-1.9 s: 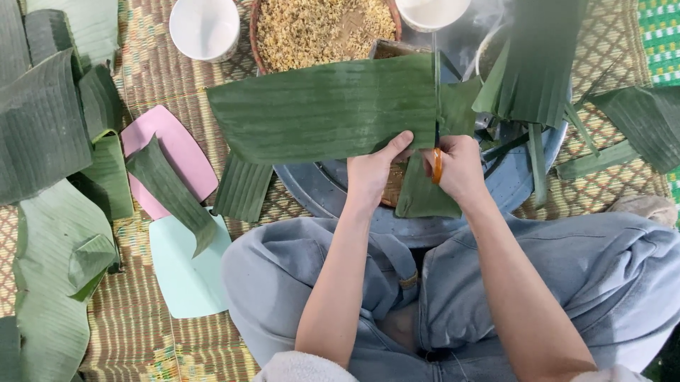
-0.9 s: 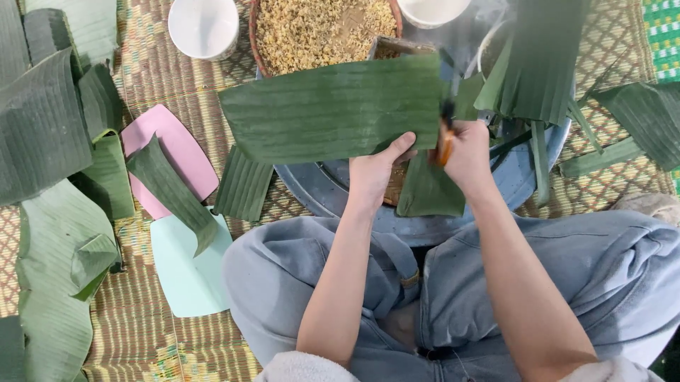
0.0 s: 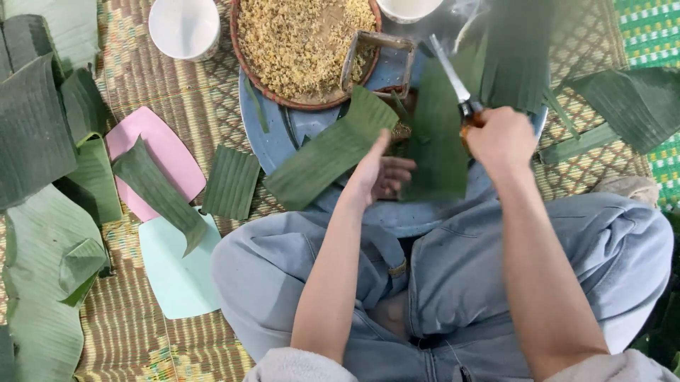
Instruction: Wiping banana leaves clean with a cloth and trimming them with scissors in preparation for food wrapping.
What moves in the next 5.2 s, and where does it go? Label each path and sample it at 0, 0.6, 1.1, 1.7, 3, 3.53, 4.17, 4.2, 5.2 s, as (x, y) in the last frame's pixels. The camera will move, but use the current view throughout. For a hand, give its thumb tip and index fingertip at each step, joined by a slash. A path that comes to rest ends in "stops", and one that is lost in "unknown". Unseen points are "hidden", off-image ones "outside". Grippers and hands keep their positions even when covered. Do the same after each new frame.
orange-handled scissors: (465, 104) (479, 120) (499, 84) (430, 133) (397, 157) (406, 150) (411, 143) (411, 143) (420, 137)
trimmed banana leaf piece: (438, 133) (387, 126) (389, 100) (266, 116) (284, 100) (296, 101) (303, 103) (306, 103) (318, 109)
left hand: (381, 131)/(412, 165) (362, 144)/(368, 130) (348, 112)/(330, 94) (361, 88)/(333, 98) (362, 95)/(333, 90) (376, 104)/(350, 94) (386, 106)/(358, 101) (387, 108)/(359, 103) (403, 113)/(367, 105)
right hand: (472, 129)/(476, 127) (449, 129)/(442, 117) (463, 81)/(465, 81) (408, 137)/(411, 154) (377, 168)/(404, 203) (383, 159)/(405, 197) (390, 150)/(410, 190) (391, 149)/(410, 189) (396, 142)/(412, 182)

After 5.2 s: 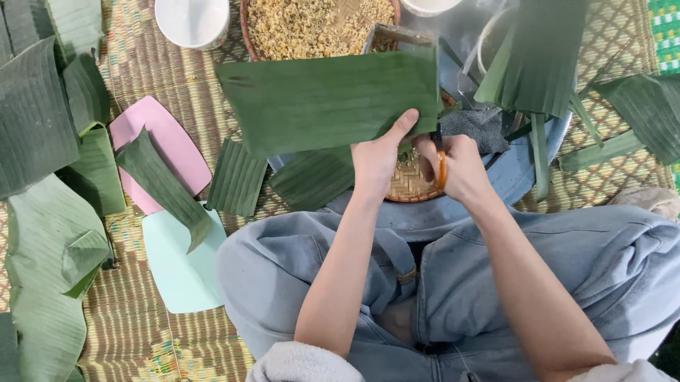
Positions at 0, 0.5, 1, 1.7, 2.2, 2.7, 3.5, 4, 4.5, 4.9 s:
orange-handled scissors: (439, 136) (445, 129) (449, 125) (548, 143) (538, 142) (583, 115) stops
gray cloth: (476, 127) (476, 127) (476, 127) (476, 127) (476, 127) (476, 127) (458, 133) (426, 137) (367, 142) (349, 145)
trimmed banana leaf piece: (331, 102) (337, 105) (344, 106) (329, 145) (371, 156) (369, 150) (390, 152) (383, 151) (415, 128) (421, 126)
left hand: (421, 110)/(383, 99) (427, 116)/(392, 105) (430, 124)/(398, 110) (375, 133)/(378, 132) (363, 126)/(341, 106) (344, 153)/(325, 131) (359, 150)/(361, 132) (345, 157)/(330, 153) (360, 149)/(346, 131) (364, 151)/(346, 131)
right hand: (413, 140)/(428, 182) (428, 142)/(437, 172) (426, 137)/(438, 165) (557, 178)/(567, 161) (554, 165)/(566, 150) (581, 133)/(603, 131) (468, 147)/(457, 111) (438, 132)/(426, 111) (385, 154)/(366, 144) (377, 151)/(355, 146)

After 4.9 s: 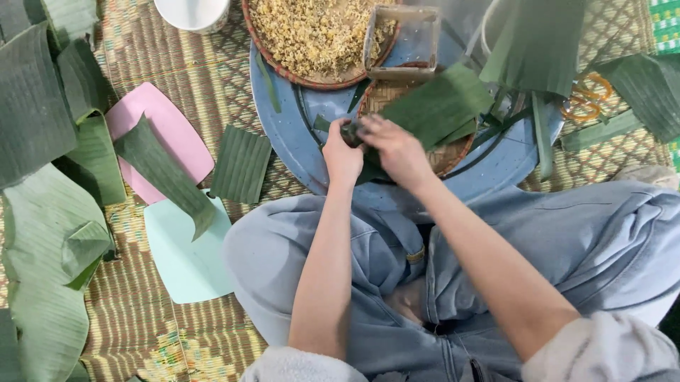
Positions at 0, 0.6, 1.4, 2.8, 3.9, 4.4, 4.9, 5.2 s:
gray cloth: (354, 132) (377, 119) (391, 122) (480, 90) (397, 122) (386, 114) (398, 100) (378, 99)
trimmed banana leaf piece: (423, 115) (417, 111) (420, 111) (399, 118) (379, 121) (378, 125) (382, 125) (384, 128)
left hand: (366, 140)/(347, 121) (390, 149)/(373, 123) (392, 150)/(371, 118) (338, 137)/(313, 114) (377, 135)/(369, 103) (378, 134)/(369, 103) (383, 137)/(371, 106) (382, 140)/(368, 113)
right hand: (380, 139)/(358, 134) (395, 132)/(370, 122) (406, 136)/(385, 124) (488, 110)/(483, 84) (402, 143)/(382, 139) (408, 121)/(384, 115) (415, 108)/(398, 101) (377, 115)/(363, 113)

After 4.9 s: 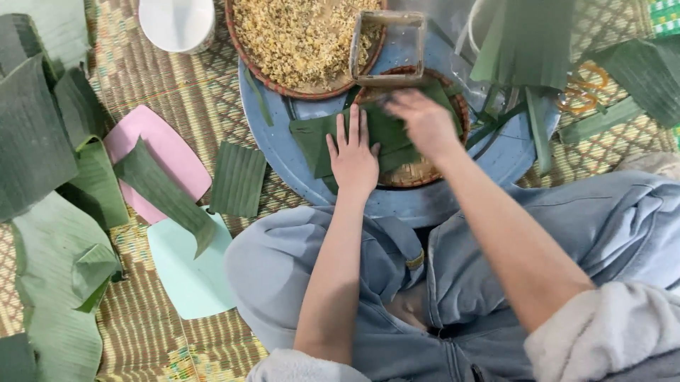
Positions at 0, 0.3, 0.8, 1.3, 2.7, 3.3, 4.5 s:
gray cloth: (391, 104) (370, 105) (382, 119) (395, 114) (418, 96) (411, 125) (538, 69)
trimmed banana leaf piece: (377, 129) (380, 132) (377, 126) (377, 125) (377, 125) (380, 125) (390, 94)
left hand: (380, 141)/(365, 111) (379, 145)/(363, 118) (378, 141)/(363, 109) (378, 138)/(365, 108) (379, 139)/(367, 108) (378, 139)/(366, 109) (344, 68)/(323, 51)
right hand: (409, 110)/(391, 105) (371, 121)/(357, 120) (392, 136)/(375, 131) (408, 128)/(388, 127) (437, 103)/(415, 98) (422, 148)/(408, 139) (541, 66)/(568, 31)

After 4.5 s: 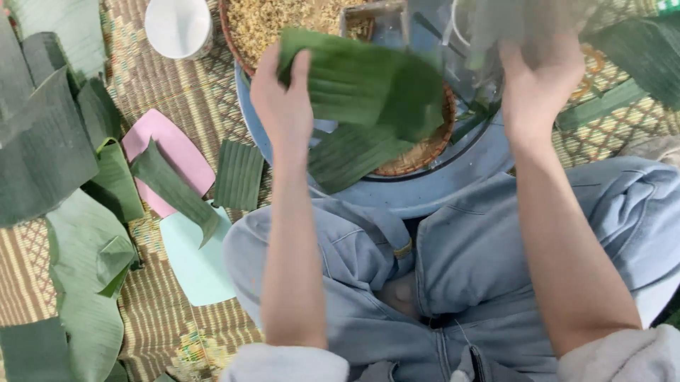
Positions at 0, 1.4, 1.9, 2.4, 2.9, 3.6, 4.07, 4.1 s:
gray cloth: (505, 48) (350, 104) (399, 91) (364, 97) (379, 107) (371, 135) (382, 140) (386, 136)
trimmed banana leaf piece: (356, 83) (399, 113) (360, 130) (359, 128) (370, 127) (378, 115) stops
left hand: (304, 58)/(284, 42) (333, 149)/(327, 149) (303, 137)/(299, 126) (376, 145)/(353, 117) (365, 142)/(355, 113) (377, 156)/(353, 113) stops
right hand: (508, 44)/(531, 5) (359, 124)/(346, 111) (402, 109)/(388, 92) (380, 115)/(358, 105) (398, 132)/(374, 121) (399, 142)/(364, 141) (420, 148)/(385, 146) (419, 151)/(386, 149)

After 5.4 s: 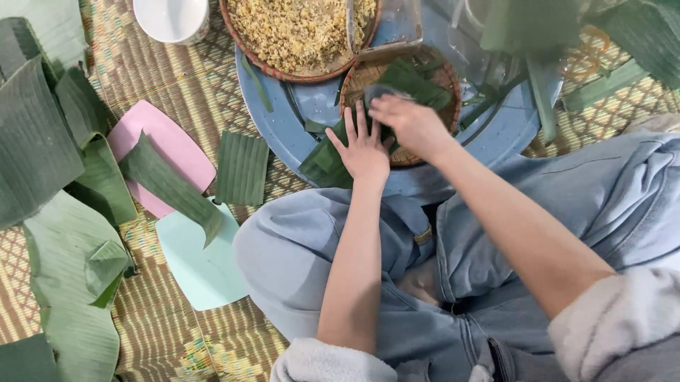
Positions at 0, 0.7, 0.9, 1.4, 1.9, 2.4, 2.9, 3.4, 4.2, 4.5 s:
gray cloth: (380, 98) (438, 52) (398, 61) (417, 86) (490, 72) (402, 92) (395, 117) (398, 81) (369, 97) (365, 108)
trimmed banana leaf piece: (377, 122) (387, 112) (384, 117) (387, 120) (376, 113) (362, 128) (372, 129) (377, 128) (398, 112) (405, 107)
left hand: (390, 137)/(371, 112) (391, 138)/(375, 102) (391, 140)/(377, 94) (392, 141)/(383, 85) (358, 125)/(348, 79) (322, 148)/(321, 143) (325, 127)/(322, 129) (330, 132)/(327, 134) (330, 136)/(326, 132) (333, 135)/(332, 134)
right hand: (391, 123)/(373, 110) (449, 70)/(432, 48) (415, 88)/(398, 75) (426, 109)/(410, 101) (506, 71)/(504, 45) (410, 113)/(398, 86) (397, 132)/(389, 116) (417, 101)/(396, 89) (397, 119)/(372, 102) (381, 127)/(355, 117)

